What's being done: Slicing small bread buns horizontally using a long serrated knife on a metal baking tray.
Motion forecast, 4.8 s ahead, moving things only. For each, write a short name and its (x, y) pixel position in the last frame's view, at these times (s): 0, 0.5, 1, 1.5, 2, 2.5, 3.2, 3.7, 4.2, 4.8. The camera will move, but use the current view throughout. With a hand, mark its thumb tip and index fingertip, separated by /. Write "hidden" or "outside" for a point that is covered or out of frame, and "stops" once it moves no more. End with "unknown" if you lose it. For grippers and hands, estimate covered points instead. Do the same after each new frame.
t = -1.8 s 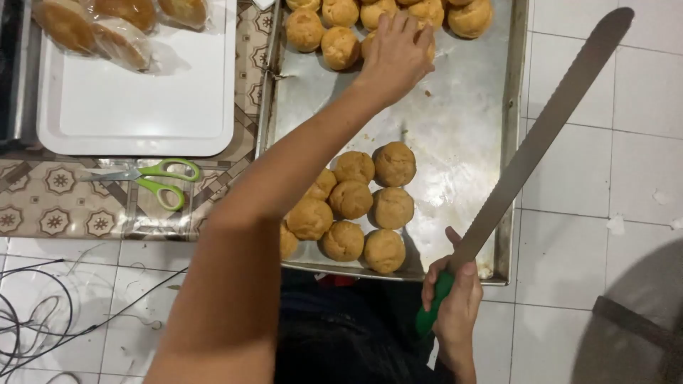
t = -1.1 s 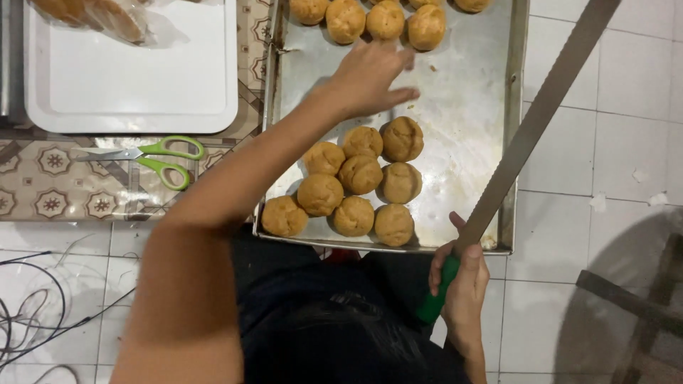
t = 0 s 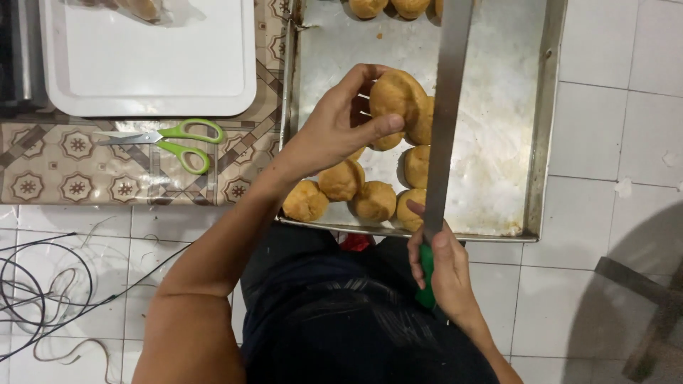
long serrated knife with green handle: (443, 144) (431, 131) (402, 135) (389, 109) (558, 112) (600, 123) (489, 136) (433, 133) (386, 133) (373, 133)
small golden bun: (397, 100) (377, 90) (375, 93) (381, 96) (501, 26) outside outside stops
small golden bun: (385, 137) (385, 137) (385, 137) (385, 137) (385, 137) (385, 137) (384, 126) (373, 65) (340, 70) (342, 73)
left hand: (401, 121)/(397, 85) (366, 92)/(382, 65) (383, 116)/(387, 71) (378, 102)/(382, 81) (510, 58)/(491, 4) (512, 6)/outside (395, 157)/(382, 111) (376, 86)/(362, 49) (350, 84)/(338, 44) (340, 82)/(351, 61)
right hand: (440, 234)/(412, 204) (433, 234)/(405, 204) (419, 233)/(396, 203) (414, 222)/(399, 191) (508, 212)/(476, 183) (542, 215)/(506, 188) (464, 230)/(438, 199) (432, 225)/(406, 200) (409, 235)/(386, 206) (398, 223)/(384, 191)

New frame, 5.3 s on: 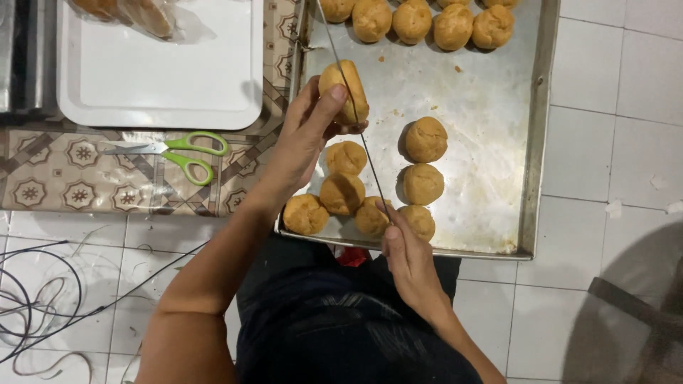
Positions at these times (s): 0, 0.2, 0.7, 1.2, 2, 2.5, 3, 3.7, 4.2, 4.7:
long serrated knife with green handle: (365, 147) (390, 145) (482, 146) (498, 147) (471, 172) (425, 173) (397, 164) (366, 146) (524, 132) (538, 140)
small golden bun: (344, 94) (347, 58) (336, 34) hidden hidden hidden hidden (336, 5) stops
small golden bun: (341, 193) (341, 193) (341, 193) (341, 193) (348, 194) (382, 145) (373, 137) (357, 147) (420, 4) outside
left hand: (342, 90)/(351, 85) (362, 69)/(342, 54) (348, 45)/(322, 17) (388, 23)/outside (365, 215)/(339, 180) (389, 170)/(379, 123) (382, 170)/(377, 108) (365, 170)/(367, 129) (437, 40)/outside unknown
right hand: (395, 229)/(379, 202) (409, 235)/(387, 208) (466, 231)/(442, 207) (480, 226)/(453, 201) (467, 236)/(438, 213) (433, 253)/(403, 227) (418, 255)/(394, 225) (402, 246)/(385, 213) (486, 237)/(462, 206) (504, 227)/(479, 203)

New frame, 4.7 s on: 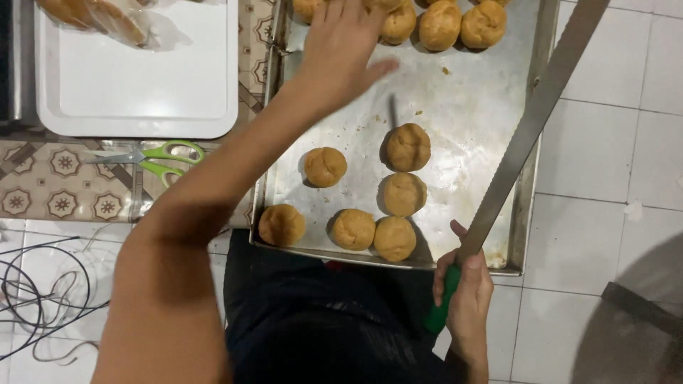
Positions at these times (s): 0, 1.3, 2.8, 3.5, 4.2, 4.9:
long serrated knife with green handle: (516, 158) (371, 184) (479, 172) (521, 173) (474, 195) (413, 188)
small golden bun: (324, 166) (324, 150) (414, 45) hidden hidden hidden
small golden bun: (408, 147) (408, 147) (408, 147) (408, 147) (411, 150) (378, 134)
right hand: (475, 252)/(456, 221) (377, 285)/(356, 249) (445, 262)/(424, 226) (479, 261)/(456, 228) (443, 276)/(426, 238) (405, 279)/(386, 242)

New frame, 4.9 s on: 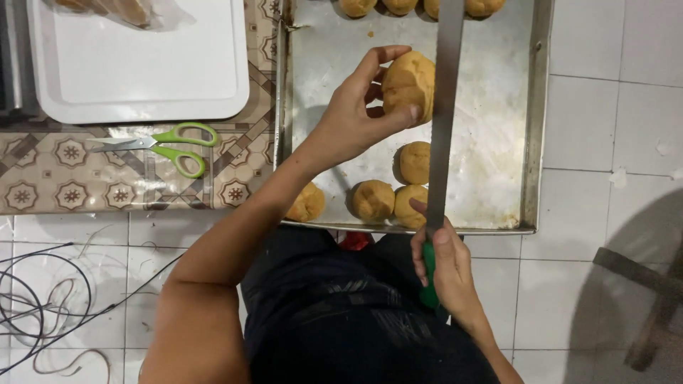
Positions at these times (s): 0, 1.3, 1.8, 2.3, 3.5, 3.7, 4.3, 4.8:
long serrated knife with green handle: (441, 144) (451, 126) (663, 251) (644, 209) (445, 142) (425, 141) (393, 123) (380, 131)
small golden bun: (410, 87) (391, 77) outside hidden hidden hidden outside hidden
small golden bun: (374, 201) (374, 201) (374, 201) (374, 201) (396, 109) (390, 103) (364, 92) (363, 101)
left hand: (416, 110)/(410, 57) (412, 94)/(381, 62) outside unknown
right hand: (441, 231)/(414, 202) (452, 219)/(427, 192) (634, 272)/(623, 224) (603, 238)/(578, 198) (444, 235)/(416, 200) (433, 236)/(406, 203) (416, 232)/(395, 201) (407, 224)/(393, 192)

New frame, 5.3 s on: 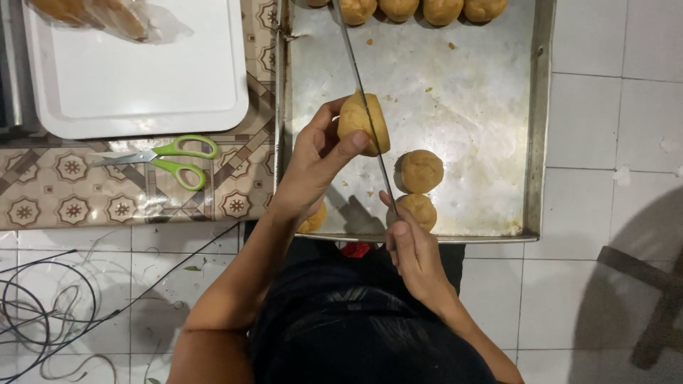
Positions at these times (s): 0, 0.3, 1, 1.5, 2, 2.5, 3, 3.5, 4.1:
long serrated knife with green handle: (376, 139) (381, 145) (479, 142) (436, 153) (421, 157) (388, 157) (377, 151) (419, 149) (493, 157)
small golden bun: (363, 124) (345, 94) (315, 35) stops
small golden bun: (313, 217) (313, 217) (313, 217) (305, 206) (362, 127) (350, 124) (351, 119) (362, 80) (362, 47)
left hand: (363, 134)/(362, 99) (351, 97)/(343, 76) (356, 117)/(334, 70) (316, 222)/(299, 186) (363, 142)/(358, 98) (353, 140)/(350, 93) (345, 126)/(352, 98) (373, 100)/(348, 59) (414, 90)/(399, 50)
right hand: (403, 221)/(382, 193) (408, 229)/(384, 202) (464, 226)/(444, 197) (443, 230)/(414, 203) (425, 241)/(396, 210) (408, 244)/(384, 212) (399, 235)/(383, 203) (429, 224)/(403, 197) (485, 223)/(456, 196)

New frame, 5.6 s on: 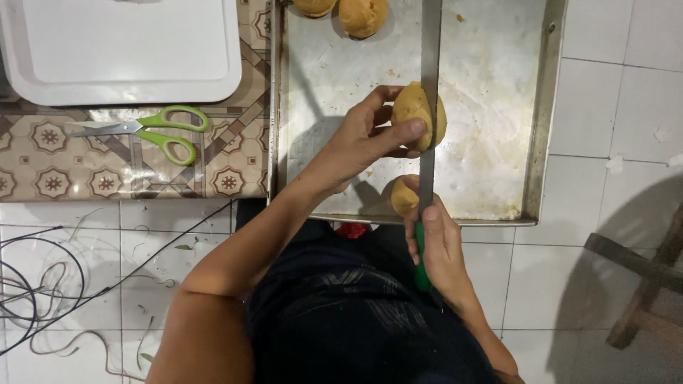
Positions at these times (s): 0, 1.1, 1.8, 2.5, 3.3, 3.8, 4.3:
long serrated knife with green handle: (428, 133) (531, 130) (525, 130) (531, 136) (447, 136) (424, 132) (411, 128)
small golden bun: (419, 116) (428, 13) outside outside hidden hidden hidden
small golden bun: (404, 195) (404, 195) (404, 195) (415, 196) (409, 98) (394, 90) (395, 101)
left hand: (421, 124)/(419, 91) (427, 38)/outside (424, 1)/outside (417, 222)/(419, 176) (417, 129)/(406, 72) (404, 124)/(387, 63) (401, 126)/(389, 73)
right hand: (436, 207)/(405, 182) (503, 212)/(471, 182) (501, 207)/(470, 177) (510, 212)/(473, 181) (450, 226)/(417, 197) (435, 224)/(408, 195) (426, 211)/(400, 188)

